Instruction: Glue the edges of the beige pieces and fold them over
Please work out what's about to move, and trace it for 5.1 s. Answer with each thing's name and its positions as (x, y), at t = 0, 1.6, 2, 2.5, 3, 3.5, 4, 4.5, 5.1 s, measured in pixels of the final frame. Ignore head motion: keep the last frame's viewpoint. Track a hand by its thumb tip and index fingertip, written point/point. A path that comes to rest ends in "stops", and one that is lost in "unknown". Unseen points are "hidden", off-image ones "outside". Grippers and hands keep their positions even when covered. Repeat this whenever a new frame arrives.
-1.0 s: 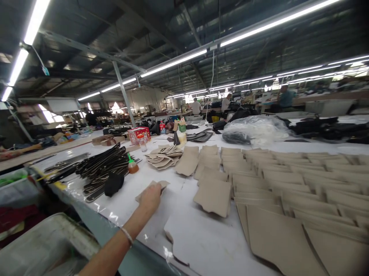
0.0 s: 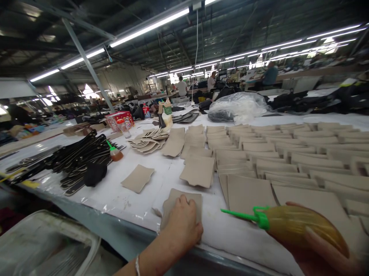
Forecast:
beige leather piece: (182, 214) (181, 219) (175, 259) outside outside outside outside outside outside
amber glue bottle with green nozzle: (300, 228) hidden (255, 219) (201, 215) stops
left hand: (198, 225)/(194, 210) (185, 216)/(185, 192) (171, 240)/(165, 233) outside outside outside outside stops

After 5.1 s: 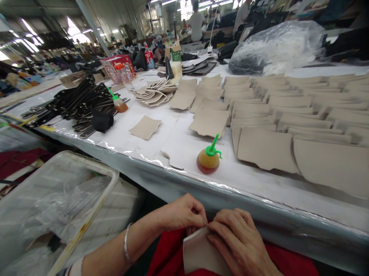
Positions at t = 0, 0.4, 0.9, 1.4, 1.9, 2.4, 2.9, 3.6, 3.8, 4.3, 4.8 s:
beige leather piece: (206, 254) (208, 255) (206, 254) (206, 253) (206, 255) (208, 258) (209, 261) (207, 256) (214, 255) (216, 244) (214, 253)
left hand: (203, 227)/(204, 229) (203, 229)/(205, 232) (201, 230)/(203, 231) (201, 228)/(199, 231) (199, 226)/(203, 232) (208, 227)/(213, 235) (212, 230)/(213, 236) (194, 226)/(201, 233) (203, 222)/(208, 230) (203, 236)/(201, 227) (203, 230)/(210, 233)
right hand: (219, 230)/(210, 232) (213, 231)/(211, 235) (211, 230)/(209, 236) (206, 229)/(209, 238) (220, 246)/(215, 253) (220, 246)/(216, 258) unknown

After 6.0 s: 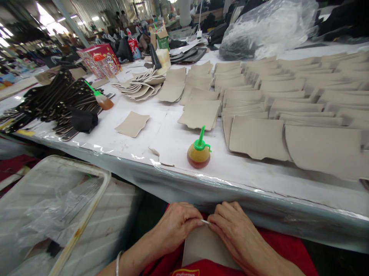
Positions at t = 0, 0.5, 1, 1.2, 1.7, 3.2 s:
beige leather piece: (208, 245) (209, 248) (214, 248) (214, 247) stops
left hand: (205, 222)/(207, 229) (213, 229)/(211, 236) (212, 228)/(209, 236) (212, 228)/(208, 236) (217, 234)/(219, 235) (202, 230)/(206, 231)
right hand: (210, 220)/(210, 230) (213, 226)/(214, 232) (226, 231)/(228, 235) (227, 232)/(230, 236) (226, 233)/(232, 239) (218, 238)/(213, 232)

